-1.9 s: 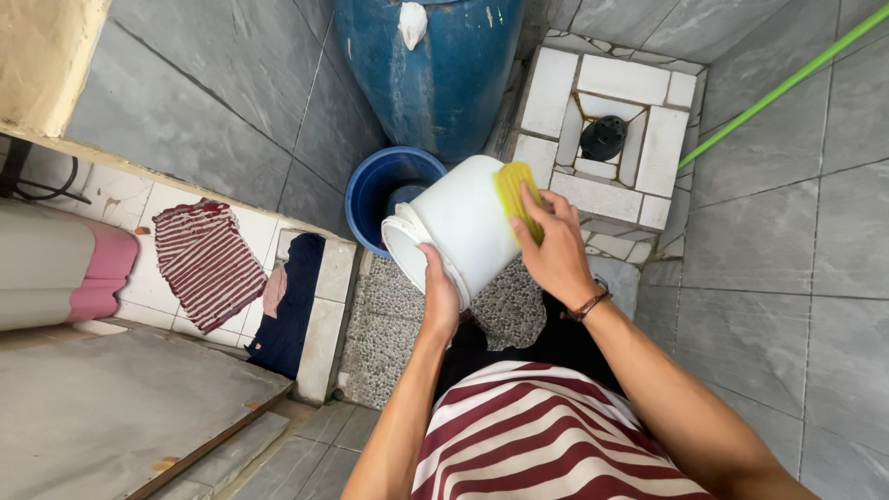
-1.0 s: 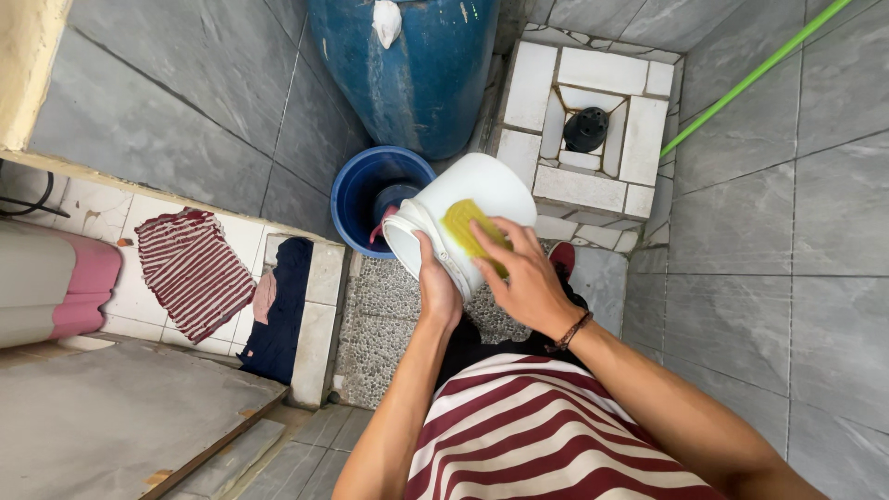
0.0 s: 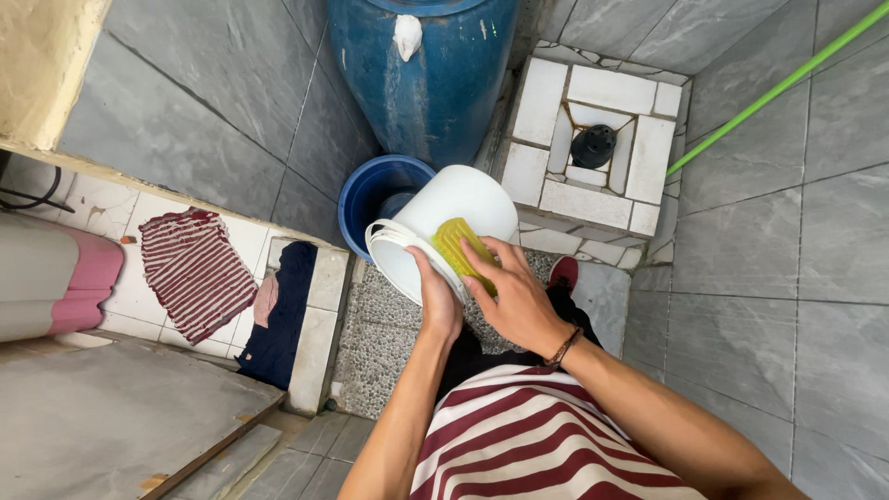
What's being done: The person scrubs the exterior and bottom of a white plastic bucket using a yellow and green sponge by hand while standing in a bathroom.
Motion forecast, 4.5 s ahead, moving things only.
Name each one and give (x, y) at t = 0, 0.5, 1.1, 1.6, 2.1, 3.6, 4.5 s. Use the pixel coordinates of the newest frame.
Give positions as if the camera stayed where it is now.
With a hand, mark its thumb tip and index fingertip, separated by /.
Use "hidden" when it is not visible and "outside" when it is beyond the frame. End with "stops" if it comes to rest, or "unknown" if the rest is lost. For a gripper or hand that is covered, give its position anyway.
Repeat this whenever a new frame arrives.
white plastic bucket: (444, 233) (451, 240) (465, 231) (448, 234) (449, 237) (453, 242) (455, 245)
yellow-green scrub brush: (464, 253) (455, 251) (476, 242) (465, 247) (465, 241) (503, 211) (481, 227)
left hand: (407, 248)/(445, 230) (407, 249)/(443, 234) (432, 248)/(462, 237) (414, 242)/(454, 228) (416, 241)/(454, 225) (422, 247)/(448, 233) (394, 255)/(427, 231)
right hand: (470, 284)/(466, 246) (459, 286)/(454, 244) (477, 274)/(477, 232) (467, 279)/(467, 236) (468, 274)/(467, 233) (501, 236)/(504, 197) (480, 253)/(476, 217)

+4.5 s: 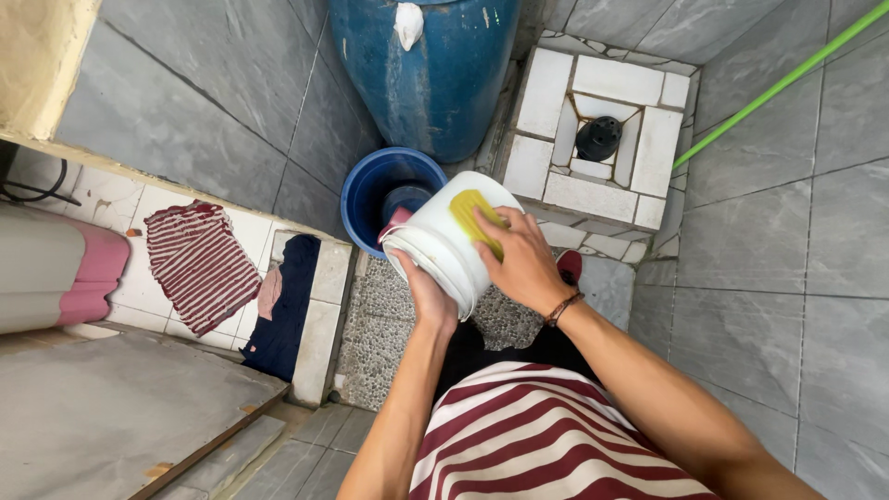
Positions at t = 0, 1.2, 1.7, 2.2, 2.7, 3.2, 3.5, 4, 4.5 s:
white plastic bucket: (453, 240) (444, 245) (435, 244) (436, 243) (430, 236) stops
yellow-green scrub brush: (478, 222) (477, 219) (481, 224) (486, 211) (482, 213) (473, 218) (443, 249) (448, 243) (472, 213)
left hand: (391, 252)/(424, 227) (415, 241)/(443, 225) (394, 241)/(422, 219) (403, 246)/(420, 231) (403, 242)/(431, 229) (387, 254)/(416, 237) (389, 254)/(420, 233) (387, 250)/(417, 232) (421, 247)/(458, 241)
right hand: (477, 248)/(473, 212) (475, 241)/(477, 206) (477, 247)/(479, 212) (479, 234)/(482, 199) (478, 236)/(481, 202) (467, 247)/(467, 208) (450, 279)/(445, 238) (451, 272)/(448, 232) (472, 240)/(475, 199)

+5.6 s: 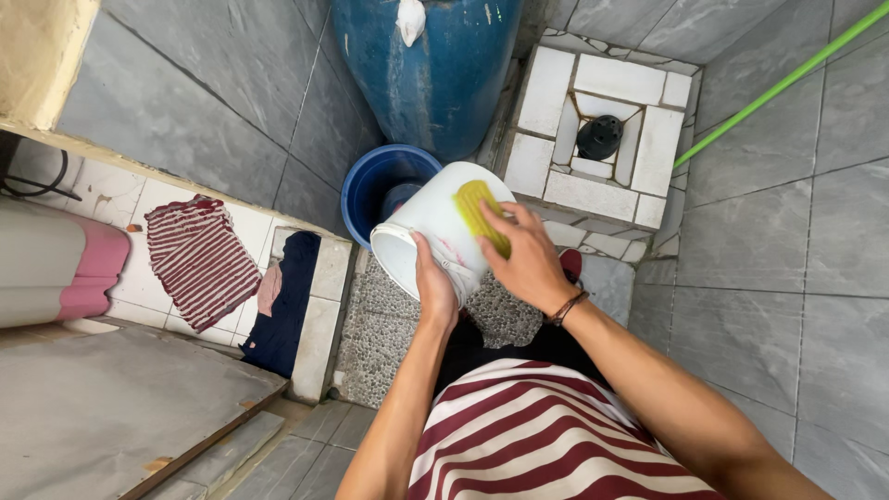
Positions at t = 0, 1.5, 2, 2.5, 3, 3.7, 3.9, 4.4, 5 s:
white plastic bucket: (443, 231) (439, 224) (442, 219) (434, 210) (445, 218) (447, 218) (426, 235) (433, 223) (439, 231)
yellow-green scrub brush: (482, 215) (462, 219) (458, 224) (440, 241) (447, 241) (450, 244) (487, 205) (475, 199) (491, 204)
left hand: (410, 234)/(437, 222) (377, 238)/(404, 226) (386, 249)/(415, 233) (385, 244)/(422, 223) (401, 236)/(436, 223) (382, 251)/(414, 229) (374, 252)/(401, 236) (394, 251)/(423, 236) (415, 238)/(442, 230)
right hand: (480, 242)/(482, 202) (462, 251)/(463, 210) (459, 257)/(456, 216) (445, 272)/(437, 232) (455, 265)/(452, 223) (453, 275)/(444, 234) (480, 235)/(482, 196) (471, 233)/(474, 192) (484, 233)/(487, 193)

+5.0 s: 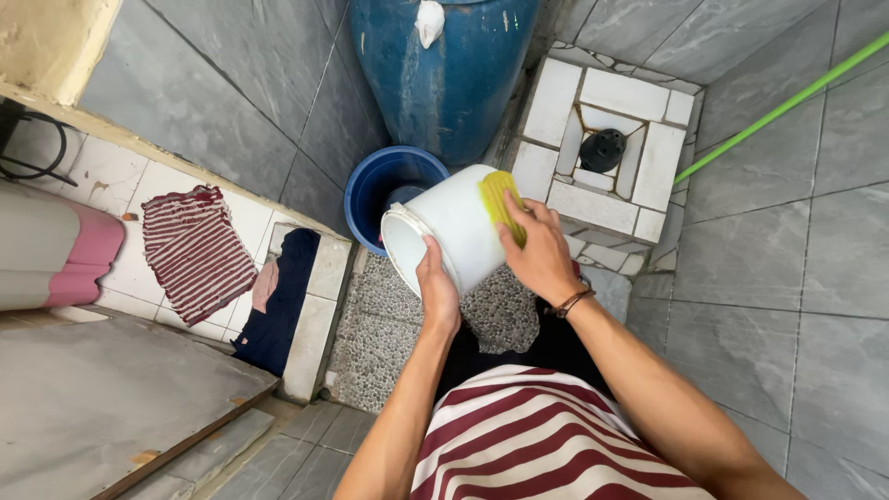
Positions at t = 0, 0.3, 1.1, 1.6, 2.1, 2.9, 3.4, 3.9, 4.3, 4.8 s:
white plastic bucket: (450, 232) (454, 235) (447, 226) (479, 227) (453, 246) (478, 256) (505, 229) (506, 210) stops
yellow-green scrub brush: (504, 207) (468, 240) (487, 222) (470, 221) (585, 213) (569, 169) (593, 128) (585, 106) (579, 88) (580, 96)
left hand: (426, 237)/(452, 230) (430, 233)/(459, 217) (401, 242)/(431, 233) (418, 255)/(437, 240) (417, 262)/(406, 256) (423, 263)/(412, 243) (458, 244)/(441, 230) (468, 226)/(445, 214) (464, 220)/(446, 208) (465, 225)/(445, 216)
right hand: (496, 235)/(501, 196) (476, 267)/(476, 224) (482, 255)/(484, 213) (465, 257)/(466, 213) (610, 209)/(590, 202) (561, 209)/(560, 168) (608, 151)/(588, 126) (604, 115)/(584, 90) (600, 103)/(579, 78) (599, 102)/(578, 77)

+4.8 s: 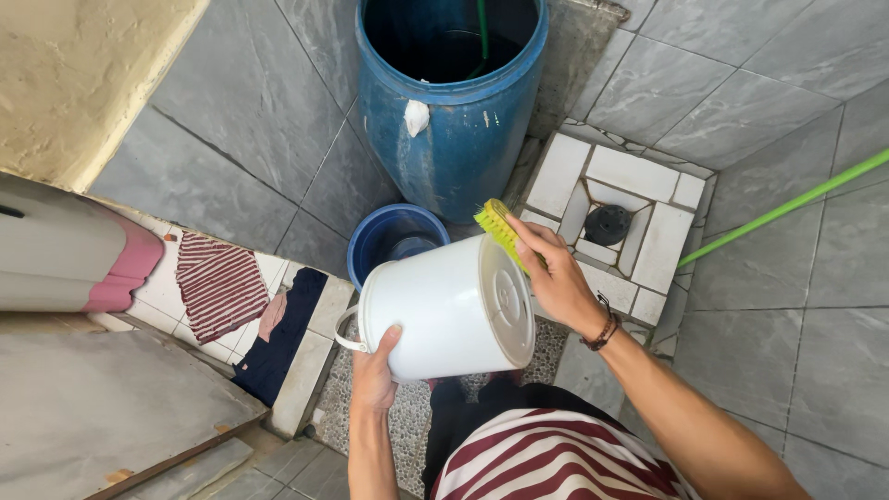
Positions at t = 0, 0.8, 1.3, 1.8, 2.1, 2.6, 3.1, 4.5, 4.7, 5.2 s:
white plastic bucket: (446, 310) (438, 312) (434, 310) (432, 311) (413, 296) (423, 294) (427, 297) (442, 301) (460, 315) (467, 324)
yellow-green scrub brush: (506, 235) (499, 248) (498, 245) (506, 254) (504, 270) (501, 257) (507, 258) (489, 307) (476, 282) (479, 270)
left hand: (397, 329)/(391, 309) (361, 329)/(372, 311) (350, 327)/(379, 308) (346, 325)/(375, 307) (326, 322)/(357, 298) (340, 320)/(369, 298) (347, 320)/(380, 297) (370, 310)/(399, 296) (395, 311)/(420, 299) (397, 314)/(425, 305)
right hand: (520, 245)/(509, 216) (512, 267)/(503, 235) (512, 268)/(499, 237) (518, 283)/(502, 249) (515, 298)/(497, 263) (515, 284)/(499, 250) (519, 278)/(505, 246) (506, 343)/(480, 308) (498, 317)/(470, 282) (498, 309)/(468, 274)

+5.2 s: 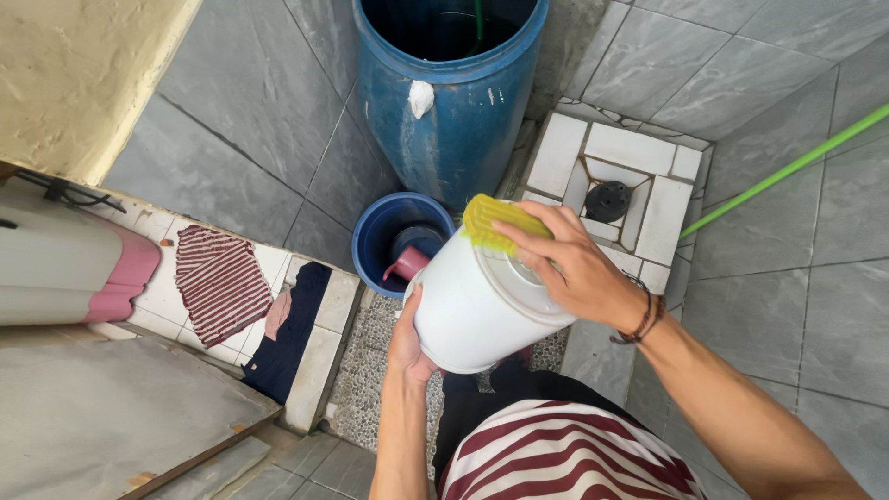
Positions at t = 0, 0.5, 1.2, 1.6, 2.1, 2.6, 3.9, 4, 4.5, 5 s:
white plastic bucket: (486, 292) (484, 292) (477, 292) (463, 294) (463, 289) (490, 311) (439, 264) stops
yellow-green scrub brush: (504, 226) (507, 217) (501, 223) (509, 299) (496, 287) (506, 224) (546, 259) (548, 242) (538, 243) (535, 260)
left hand: (417, 287)/(442, 277) (412, 291)/(435, 283) (406, 289)/(427, 280) (396, 288)/(426, 282) (397, 280)/(428, 277) (419, 297)/(441, 291) (364, 288)/(395, 268) (367, 286)/(397, 265) stops
right hand: (526, 263)/(494, 230) (525, 249)/(497, 216) (520, 243)/(497, 213) (533, 335)/(495, 312) (521, 310)/(486, 292) (526, 256)/(495, 230) (556, 291)/(541, 260) (556, 270)/(545, 239) (545, 263)/(534, 232) (547, 279)/(531, 248)

